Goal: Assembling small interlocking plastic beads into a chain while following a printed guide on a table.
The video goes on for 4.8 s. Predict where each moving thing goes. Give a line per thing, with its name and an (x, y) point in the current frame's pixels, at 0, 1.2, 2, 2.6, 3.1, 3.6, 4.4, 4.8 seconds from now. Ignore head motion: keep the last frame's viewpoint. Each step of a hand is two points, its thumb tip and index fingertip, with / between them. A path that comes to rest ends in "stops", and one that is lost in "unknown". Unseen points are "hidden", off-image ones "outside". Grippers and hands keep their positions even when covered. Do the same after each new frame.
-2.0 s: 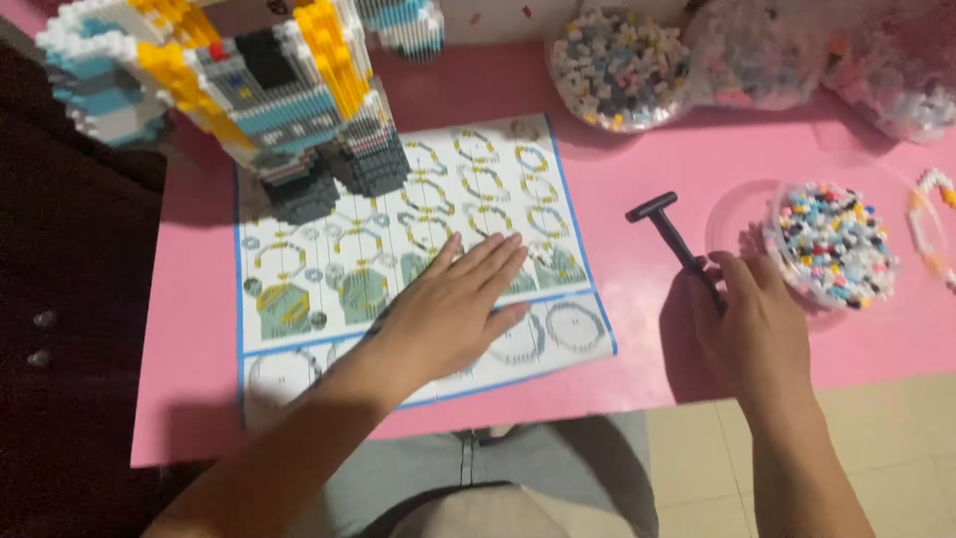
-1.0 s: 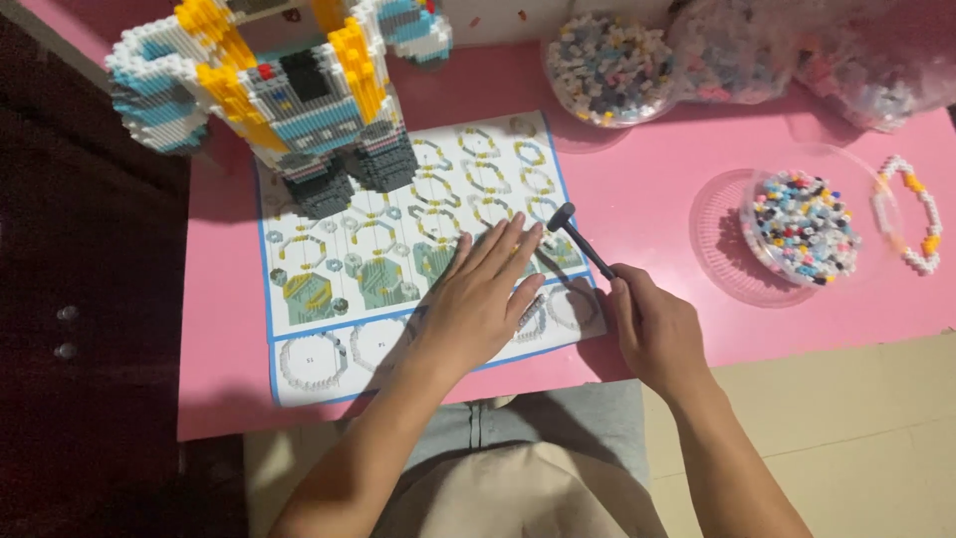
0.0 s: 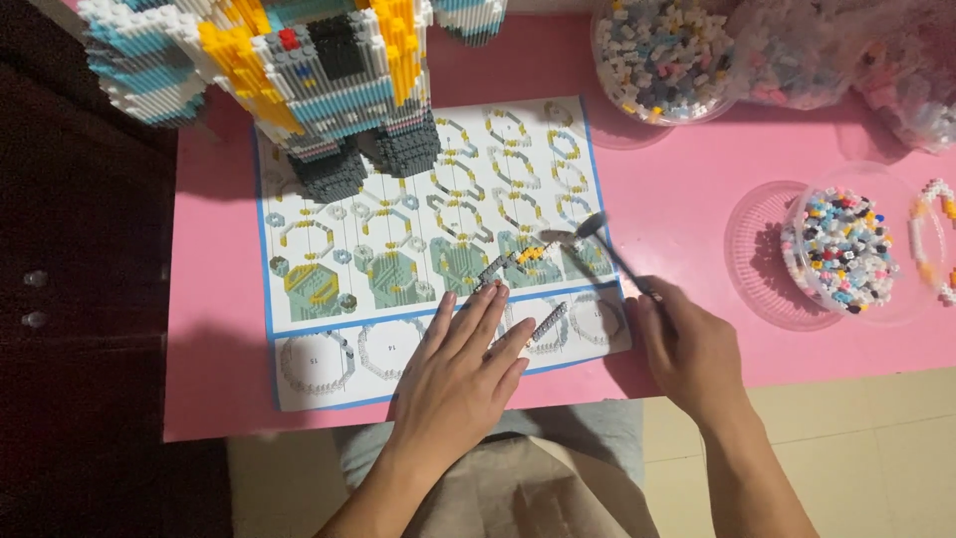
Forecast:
small black plastic hammer: (621, 265) (588, 277) (523, 315) (516, 376) (604, 351) (711, 273) (704, 268) (706, 266)
left hand: (524, 358)/(533, 318) (523, 363)/(528, 314) (444, 337)/(436, 278) (432, 333)/(438, 284) (507, 357)/(514, 328) (558, 329)/(550, 284) (584, 287)/(574, 230) (570, 300)/(568, 246)
right hand: (643, 308)/(642, 285) (619, 318)/(612, 294) (559, 350)/(553, 322) (557, 404)/(539, 378) (642, 387)/(627, 361) (731, 313)/(729, 292) (714, 296)/(720, 277) (718, 295)/(720, 280)

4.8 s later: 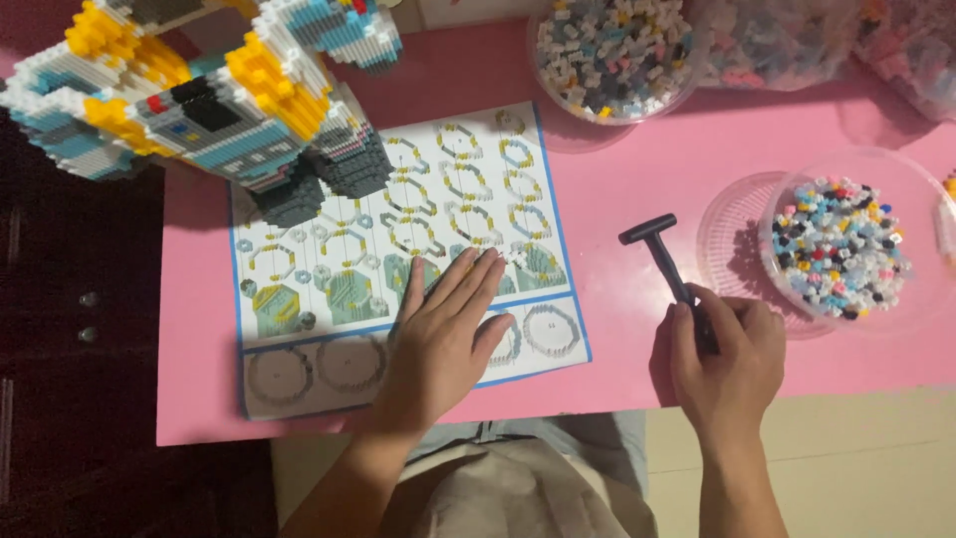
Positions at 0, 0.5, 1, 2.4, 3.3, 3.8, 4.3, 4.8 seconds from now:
white, yellow and grey open bead chain: (500, 276) (500, 276) (430, 339) (442, 326) (451, 319) (461, 321) (438, 295) (439, 290)
left hand: (511, 317)/(503, 264) (465, 286)/(470, 243) (477, 281)/(484, 277) (508, 283)/(530, 289) (502, 260)/(532, 274) (502, 247)/(540, 256) (476, 222)/(506, 225) (470, 218)/(495, 225)
right hand: (687, 305)/(690, 289) (734, 328)/(730, 301) (730, 318)/(735, 315) (800, 358)/(806, 331) (646, 92)/(634, 86) (651, 94)/(643, 90) (665, 65)/(665, 61) (646, 67)/(650, 68)

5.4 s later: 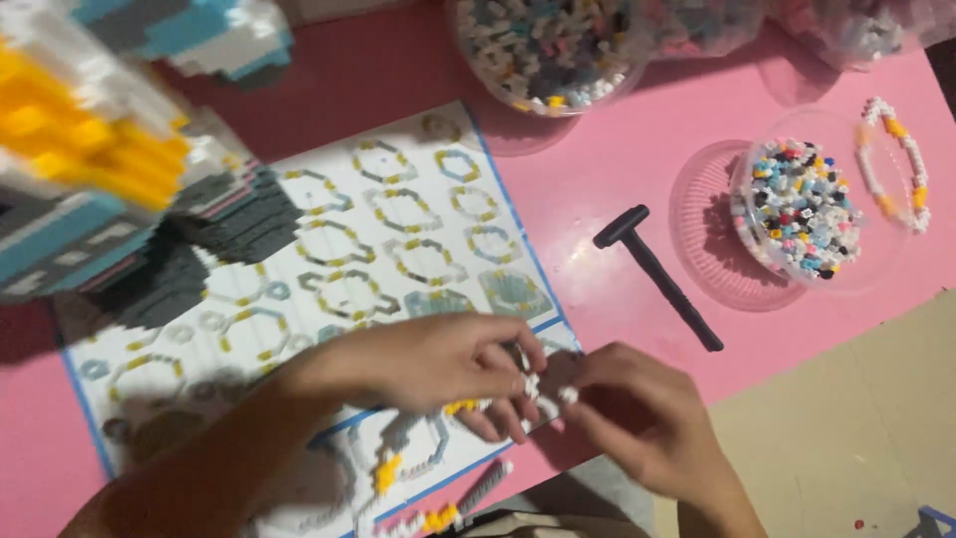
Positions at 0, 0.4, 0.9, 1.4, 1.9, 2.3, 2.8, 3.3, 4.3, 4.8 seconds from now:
white, yellow and grey open bead chain: (442, 460) (463, 443) (455, 459) (466, 465) (468, 466) (472, 466) (476, 468) (484, 469) stops
small white bead: (568, 396) (547, 401) (531, 405) (530, 407) (531, 404) (534, 404) (539, 401) stops
left hand: (529, 380)/(542, 382) (523, 372)/(529, 388) (520, 387)/(523, 409) (521, 396)/(516, 412) (521, 389)/(521, 408) (523, 387)/(524, 404) (521, 385)/(535, 397) (522, 388)/(529, 397) stops
right hand: (565, 407)/(564, 387) (544, 410)/(548, 399) (535, 420)/(538, 405) (528, 427)/(538, 408) (537, 434)/(539, 406) (541, 422)/(544, 405) (547, 418)/(548, 406) stops

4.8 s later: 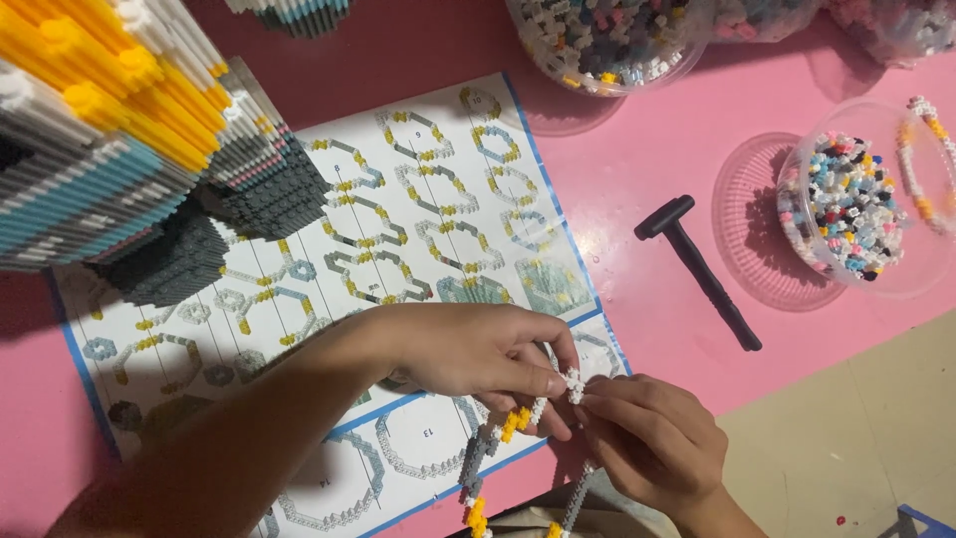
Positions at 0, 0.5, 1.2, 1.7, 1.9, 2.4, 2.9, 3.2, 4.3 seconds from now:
white, yellow and grey open bead chain: (526, 468) (527, 468) (524, 469) (522, 471) (522, 471) (536, 467) (560, 469) stops
small white bead: (577, 398) (578, 399) (574, 399) (573, 400) (574, 401) (581, 399) (592, 398) stops
left hand: (566, 384)/(562, 389) (566, 384)/(565, 390) (564, 391)/(564, 394) (564, 394)/(562, 395) (566, 394)/(564, 398) (582, 402)/(571, 397) stops
right hand: (577, 415)/(593, 402) (585, 418)/(595, 404) (586, 413)/(591, 402) (579, 410)/(589, 400) (576, 410)/(589, 404) (593, 419)/(596, 408) (605, 415)/(606, 410) stops

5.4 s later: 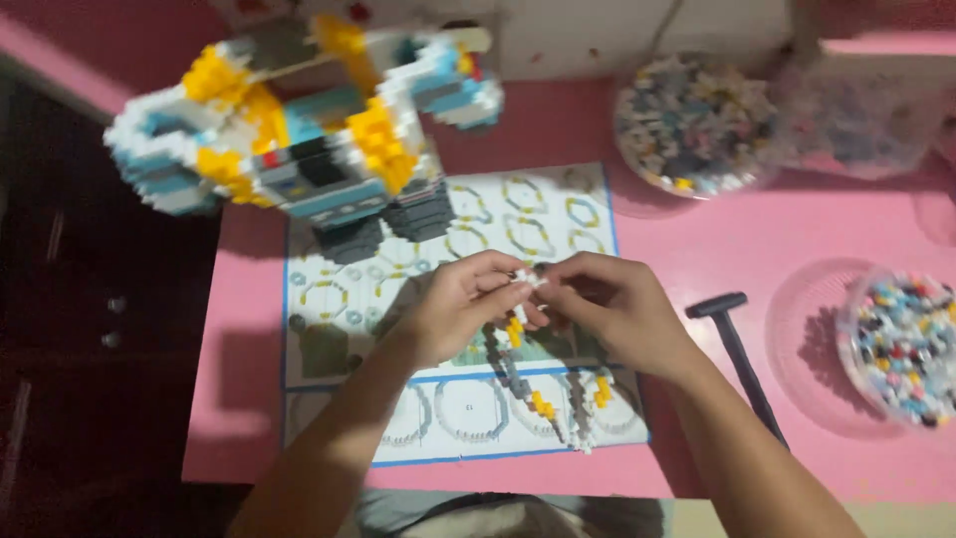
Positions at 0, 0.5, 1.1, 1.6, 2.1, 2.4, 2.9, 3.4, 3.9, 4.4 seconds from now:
white, yellow and grey open bead chain: (550, 366) (535, 359) (527, 340) (526, 337) (526, 336) (520, 364) (528, 392) (527, 404) (532, 398) (531, 395)
small white bead: (538, 282) (540, 298) (538, 301) (539, 302) (537, 302) hidden hidden hidden hidden hidden
left hand: (525, 288)/(533, 275) (516, 291)/(533, 286) (512, 299)/(528, 288) (515, 299)/(531, 290) (511, 297)/(532, 293) (520, 322)/(525, 328) (524, 324)/(526, 335) (527, 330)/(529, 330) (528, 317)/(533, 324) (527, 311)/(533, 323)
right hand: (545, 297)/(538, 294) (544, 310)/(537, 300) (537, 308)/(537, 303) (539, 310)/(540, 306) (537, 310)/(534, 304) (540, 323)/(539, 308) (829, 247)/(828, 254) (754, 431)/(743, 444) (729, 416)/(731, 399) (725, 416)/(714, 421)

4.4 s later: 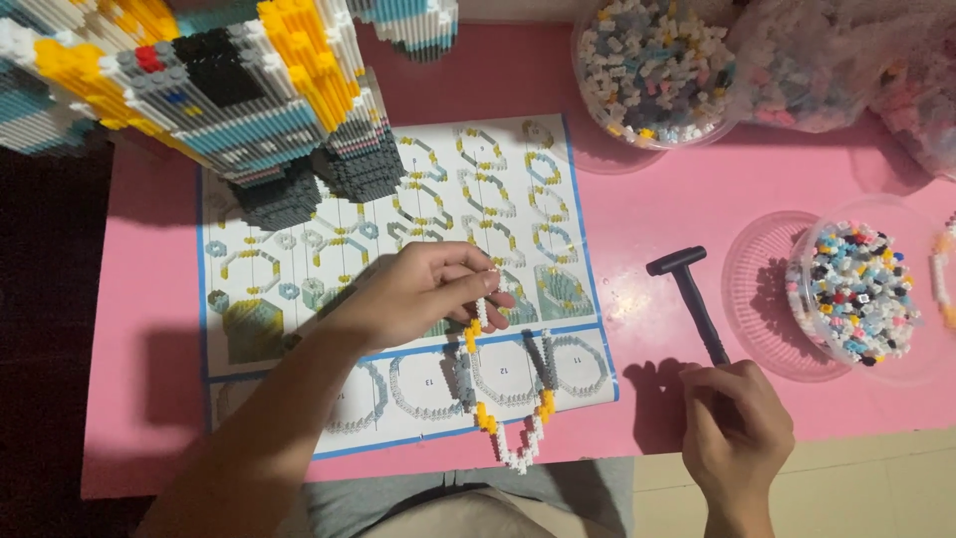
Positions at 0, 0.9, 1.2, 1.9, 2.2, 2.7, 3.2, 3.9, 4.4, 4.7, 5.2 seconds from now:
white, yellow and grey open bead chain: (505, 371) (479, 334) (469, 312) (455, 323) (459, 325) (463, 332) (468, 331) (483, 331) stops
small yellow bead: hidden hidden hidden hidden hidden (668, 109) (675, 141) (605, 177) (510, 244) (501, 255) (498, 261)
left hand: (497, 278)/(502, 292) (466, 245)/(470, 254) (447, 223)/(444, 229) (448, 236)/(447, 246) (452, 240)/(449, 247) (458, 241)/(455, 249) (465, 247)/(469, 248) (478, 254)/(493, 254) (476, 239)/(492, 244) (479, 246)/(493, 257) (472, 233)/(444, 281)
right hand: (695, 377)/(686, 382) (693, 145)/(672, 136) (658, 125)/(649, 122) (678, 130)/(669, 154) (664, 131)/(680, 141) (686, 115)/(684, 113) (683, 143)/(676, 129) (608, 181)/(608, 170) (518, 254)/(514, 244) (510, 267)/(510, 250) (509, 270)/(509, 260)

